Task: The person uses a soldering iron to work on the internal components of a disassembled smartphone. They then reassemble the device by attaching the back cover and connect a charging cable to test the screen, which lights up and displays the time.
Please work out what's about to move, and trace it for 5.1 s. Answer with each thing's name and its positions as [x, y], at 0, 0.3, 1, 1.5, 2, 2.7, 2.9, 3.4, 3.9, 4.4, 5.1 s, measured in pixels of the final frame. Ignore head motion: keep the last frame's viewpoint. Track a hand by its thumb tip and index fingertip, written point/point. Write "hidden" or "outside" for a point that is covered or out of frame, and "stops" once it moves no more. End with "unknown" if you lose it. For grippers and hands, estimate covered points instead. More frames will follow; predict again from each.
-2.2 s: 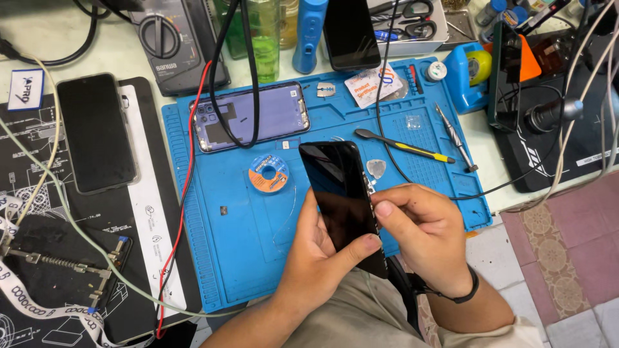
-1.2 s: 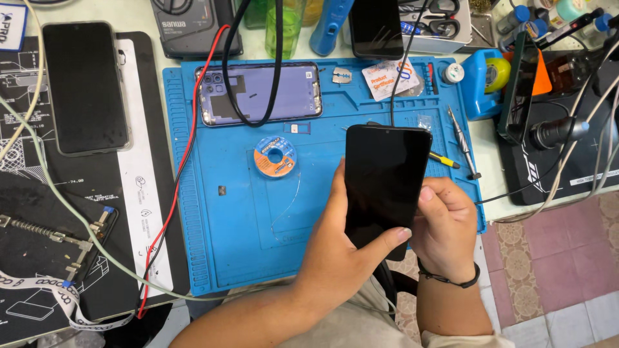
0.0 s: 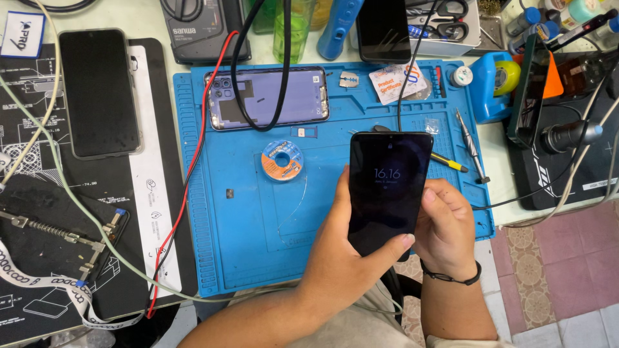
black smartphone with exposed battery: [387, 194] [384, 195] [320, 201] [220, 217] [248, 214] [250, 215] [250, 215] [252, 216] [253, 214] [253, 214] [253, 224]
pale green charging cable: [95, 222] [95, 222] [95, 222] [55, 216] [49, 212] [42, 214] [37, 213] [27, 212] [22, 211] [26, 213] [30, 209]
left hand: [407, 240]/[354, 160] [404, 241]/[353, 161] [372, 240]/[341, 201] [247, 222]/[222, 160] [271, 226]/[288, 188] [263, 223]/[284, 184] [261, 224]/[283, 185] [262, 223]/[287, 188] [262, 225]/[287, 188] [260, 224]/[287, 187] [262, 237]/[291, 198]
right hand: [431, 194]/[414, 190] [433, 199]/[414, 188] [423, 228]/[379, 199] [332, 248]/[324, 241] [333, 242]/[322, 238] [328, 244]/[317, 244] [326, 244]/[318, 244] [325, 246]/[318, 246] [323, 248]/[318, 249] [325, 250]/[318, 252] [326, 259]/[325, 263]

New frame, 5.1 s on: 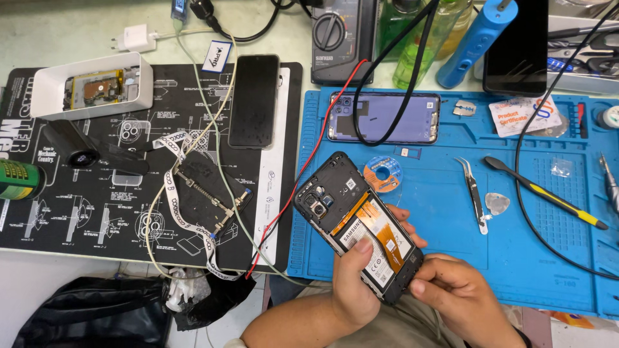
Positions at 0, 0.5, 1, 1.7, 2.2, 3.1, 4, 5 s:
black smartphone with exposed battery: [359, 227] [329, 232] [434, 234] [437, 235] [434, 201] stops
purple phone back cover: [383, 118] [383, 118] [383, 118] [383, 118] [372, 123] [419, 145] [504, 240] [370, 240]
pale green charging cable: [223, 178] [251, 200] stops
left hand: [364, 241]/[396, 214] [334, 239]/[363, 220] [444, 264]/[405, 217] [377, 253]/[361, 204] [333, 250]/[332, 243] [337, 257]/[336, 248] [400, 286]/[391, 236] [373, 271]/[390, 239]
right hand: [417, 287]/[415, 291] [450, 287]/[447, 268] [443, 272]/[439, 232] [460, 258]/[466, 240] [410, 113]/[406, 107] [463, 120]/[452, 119] [554, 244]/[548, 236] [410, 247]/[416, 239]

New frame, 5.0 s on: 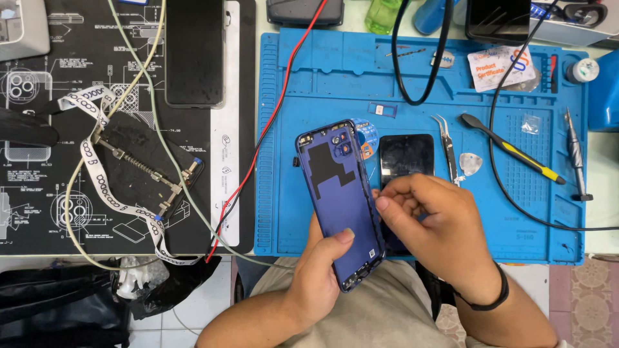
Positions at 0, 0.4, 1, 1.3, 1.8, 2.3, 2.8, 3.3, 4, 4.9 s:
purple phone back cover: [340, 203] [359, 213] [374, 214] [377, 214] [378, 213] [380, 214] [350, 219] [352, 225] [358, 226] [366, 229]
left hand: [342, 234]/[357, 194] [369, 251]/[372, 199] [385, 263]/[371, 192] [389, 266]/[372, 195] [391, 267]/[368, 197] [392, 269]/[371, 199] [359, 256]/[356, 198] [356, 260]/[370, 216] [360, 258]/[375, 219] [367, 268]/[378, 216]
right hand: [381, 203]/[387, 194] [381, 190]/[383, 175] [389, 188]/[389, 176] [393, 189]/[391, 179] [388, 184]/[391, 172] [387, 188]/[394, 173] [397, 164]/[399, 151] [385, 171]/[387, 155] [393, 180]/[395, 161] [382, 192]/[385, 173]

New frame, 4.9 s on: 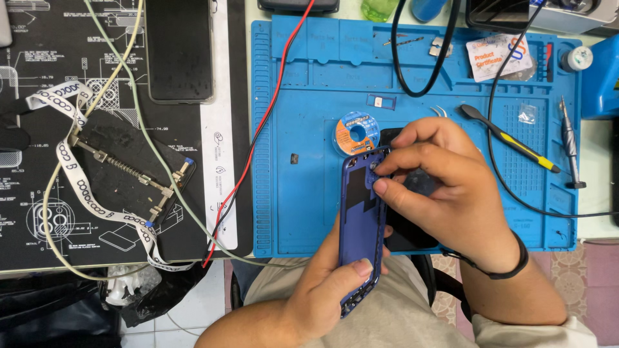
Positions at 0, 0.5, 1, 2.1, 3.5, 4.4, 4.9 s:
black smartphone with exposed battery: [411, 193] [411, 193] [411, 193] [411, 193] [411, 193] [465, 192] [402, 195]
purple phone back cover: [363, 227] [362, 226] [362, 224] [365, 218] [379, 220] [342, 211] [352, 212]
left hand: [363, 265]/[372, 211] [361, 259]/[370, 208] [356, 258]/[373, 208] [372, 258]/[355, 185] [388, 290]/[372, 200] [357, 254]/[331, 181] [369, 257]/[339, 178]
right hand: [378, 187]/[382, 167] [378, 188]/[388, 167] [378, 190]/[385, 173] [376, 197]/[386, 178] [382, 208]/[380, 182] [455, 212]/[451, 157] [413, 233]/[390, 190]

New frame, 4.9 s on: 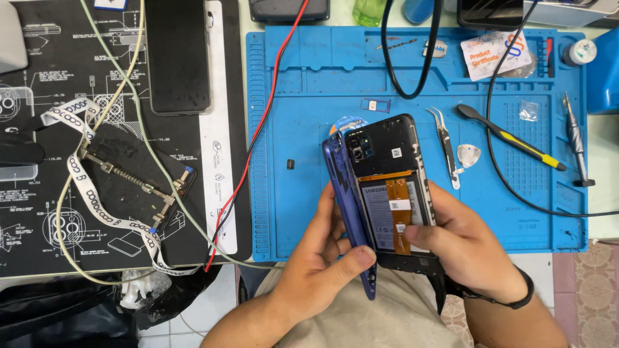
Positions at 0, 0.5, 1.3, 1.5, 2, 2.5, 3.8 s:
black smartphone with exposed battery: [392, 193] [378, 207] [381, 213] [396, 204] [422, 211] [410, 213] [417, 226]
purple phone back cover: [349, 213] [355, 217] [348, 221] [344, 226] [340, 226] [360, 242] [380, 257]
left hand: [366, 256]/[336, 180] [376, 263]/[343, 181] [366, 275]/[340, 188] [354, 272]/[335, 189] [344, 269]/[336, 191] [357, 289]/[362, 207] [366, 313]/[380, 225]
right hand: [412, 232]/[388, 190] [389, 243]/[378, 186] [411, 236]/[386, 197] [410, 225]/[394, 197] [431, 226]/[432, 187] [408, 227]/[433, 186] [404, 195]/[389, 176]

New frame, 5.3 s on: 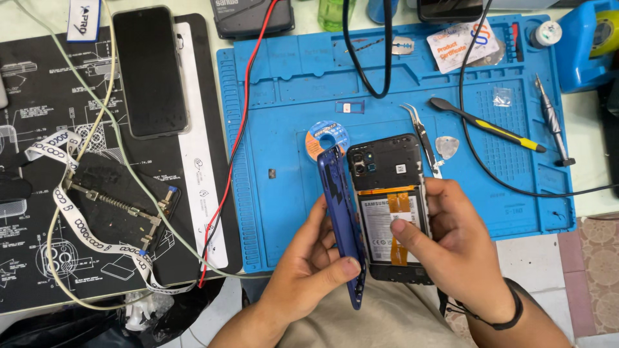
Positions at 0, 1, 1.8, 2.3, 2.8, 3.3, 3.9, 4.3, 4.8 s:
black smartphone with exposed battery: [392, 208] [363, 222] [352, 200] [353, 198] [363, 200] [366, 209] [368, 221] [373, 229] [374, 224]
purple phone back cover: [342, 224] [353, 220] [334, 193] [342, 182] [363, 185] [365, 197] [369, 211] [372, 221] [374, 215]
left hand: [351, 266]/[331, 193] [380, 283]/[344, 192] [349, 248]/[343, 196] [345, 230]/[349, 183] [356, 200]/[358, 173] [342, 213]/[347, 181] [356, 219]/[359, 199] [360, 229]/[364, 210] [360, 227]/[364, 204]
right hand: [397, 223]/[408, 188] [372, 256]/[363, 202] [376, 207]/[374, 176] [393, 173]/[387, 154] [395, 189]/[398, 171] [385, 209]/[392, 179] [370, 219]/[380, 195] [381, 224]/[390, 205] [382, 220]/[391, 200]

